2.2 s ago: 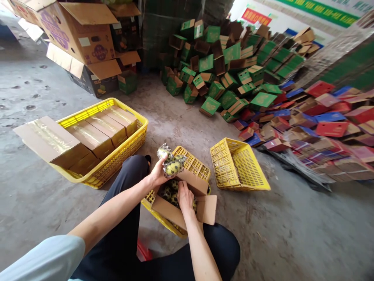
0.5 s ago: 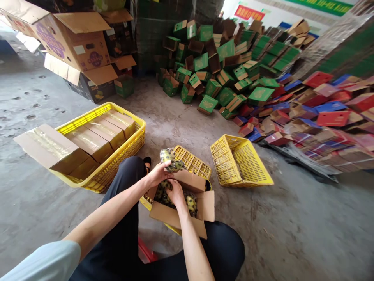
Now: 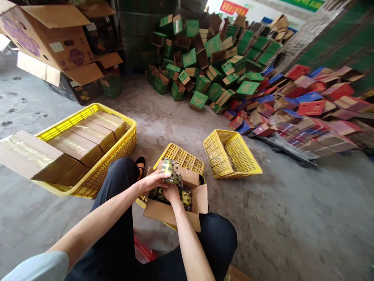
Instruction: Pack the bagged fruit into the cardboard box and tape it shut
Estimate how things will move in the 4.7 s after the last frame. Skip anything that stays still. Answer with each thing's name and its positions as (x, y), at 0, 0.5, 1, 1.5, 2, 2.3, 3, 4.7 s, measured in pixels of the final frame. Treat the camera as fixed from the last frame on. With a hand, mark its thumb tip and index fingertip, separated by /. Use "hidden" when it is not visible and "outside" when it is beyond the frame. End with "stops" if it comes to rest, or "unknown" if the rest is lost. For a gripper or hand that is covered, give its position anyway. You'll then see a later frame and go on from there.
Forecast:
bagged yellow fruit: (169, 172) (174, 173) (168, 168) (172, 174) (175, 176) (175, 183) (174, 186) (172, 186)
bagged yellow fruit: (181, 198) (176, 197) (171, 194) (178, 197) (184, 197) (183, 197) (186, 194) (183, 200)
left hand: (171, 174)/(173, 174) (175, 177)/(175, 175) (169, 167)/(170, 168) (171, 174)/(173, 175) (177, 184)/(176, 180) (177, 193)/(180, 181) (170, 201)/(171, 189) (152, 194)/(151, 182)
right hand: (166, 185)/(162, 185) (184, 203)/(182, 187) (177, 190)/(171, 181) (184, 189)/(182, 175) (192, 193)/(191, 185) (189, 191)/(186, 185) (190, 195)/(192, 188) (199, 201)/(198, 206)

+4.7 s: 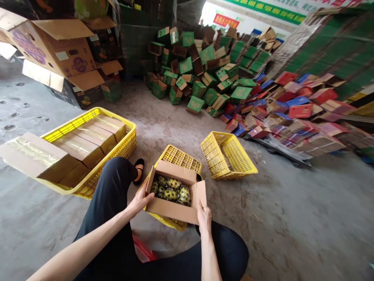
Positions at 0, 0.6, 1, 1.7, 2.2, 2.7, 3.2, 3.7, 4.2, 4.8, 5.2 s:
brown cardboard box: (174, 193) (182, 189) (182, 188) (184, 190) (183, 191) (181, 192) (180, 191) (180, 191) (179, 190) (180, 191) (181, 187)
bagged yellow fruit: (172, 184) (182, 181) stops
bagged yellow fruit: (182, 196) (191, 195) stops
left hand: (153, 191)/(151, 181) (162, 177)/(162, 173) (160, 176)/(159, 173) (162, 182)/(166, 179) (162, 182)/(165, 182) (161, 181)/(164, 181) (161, 181)/(163, 182) (160, 181)/(163, 181) (161, 181)/(164, 182) (152, 185)/(163, 182) (154, 186)/(161, 181)

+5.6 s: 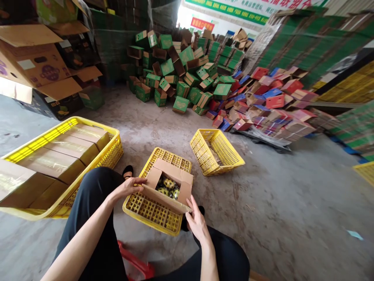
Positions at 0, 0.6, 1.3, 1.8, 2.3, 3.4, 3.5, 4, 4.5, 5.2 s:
left hand: (143, 189)/(147, 181) (146, 184)/(148, 177) (146, 183)/(147, 176) (146, 183)/(147, 174) (146, 184)/(151, 169) (146, 184)/(154, 164) (146, 184)/(153, 165) (146, 184)/(153, 165) (145, 184)/(152, 169) (148, 181)/(152, 171)
right hand: (188, 211)/(191, 194) (189, 204)/(196, 193) (189, 200)/(194, 192) (187, 198)/(193, 188) unknown

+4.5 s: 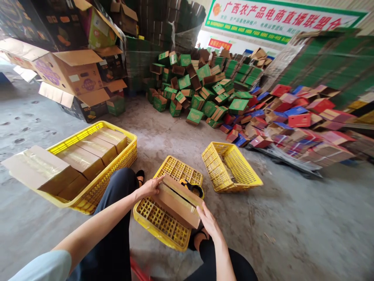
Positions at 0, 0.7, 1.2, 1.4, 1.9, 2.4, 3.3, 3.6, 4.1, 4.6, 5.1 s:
left hand: (156, 191)/(163, 177) (159, 189)/(163, 179) (162, 181)/(162, 181) (161, 181)/(162, 180) (161, 182)/(161, 180) (161, 182)/(161, 179) (160, 183)/(161, 184) (160, 183)/(160, 186) (163, 183)/(161, 184) (164, 182)/(162, 177) (166, 183)/(163, 174)
right hand: (198, 206)/(202, 202) (199, 205)/(200, 201) (198, 205)/(201, 202) (197, 206)/(202, 202) (197, 206)/(202, 202) (202, 208)/(200, 203) (198, 210)/(199, 210) (200, 213)/(198, 211) (200, 212)/(198, 210) (200, 211)/(202, 206) (194, 202)/(204, 207)

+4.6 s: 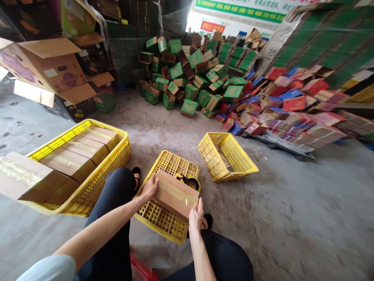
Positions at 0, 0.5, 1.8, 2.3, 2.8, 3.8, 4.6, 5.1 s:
right hand: (197, 204)/(200, 198) (191, 195)/(201, 198) (188, 200)/(194, 195) (191, 202)/(196, 201) (196, 202)/(197, 201) (197, 197)/(196, 197) (196, 196)/(199, 193) (195, 194)/(202, 193)

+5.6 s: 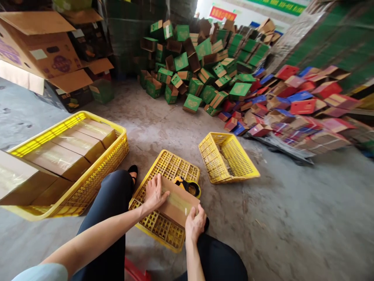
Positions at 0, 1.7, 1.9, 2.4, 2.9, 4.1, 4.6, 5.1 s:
left hand: (167, 190)/(161, 173) (163, 197)/(160, 184) (162, 197)/(161, 184) (158, 201)/(159, 183) (160, 201)/(160, 182) (159, 194)/(160, 183) (157, 182)/(156, 177) (158, 185)/(159, 182)
right hand: (196, 205)/(198, 203) (182, 209)/(193, 200) (182, 209)/(193, 199) unknown

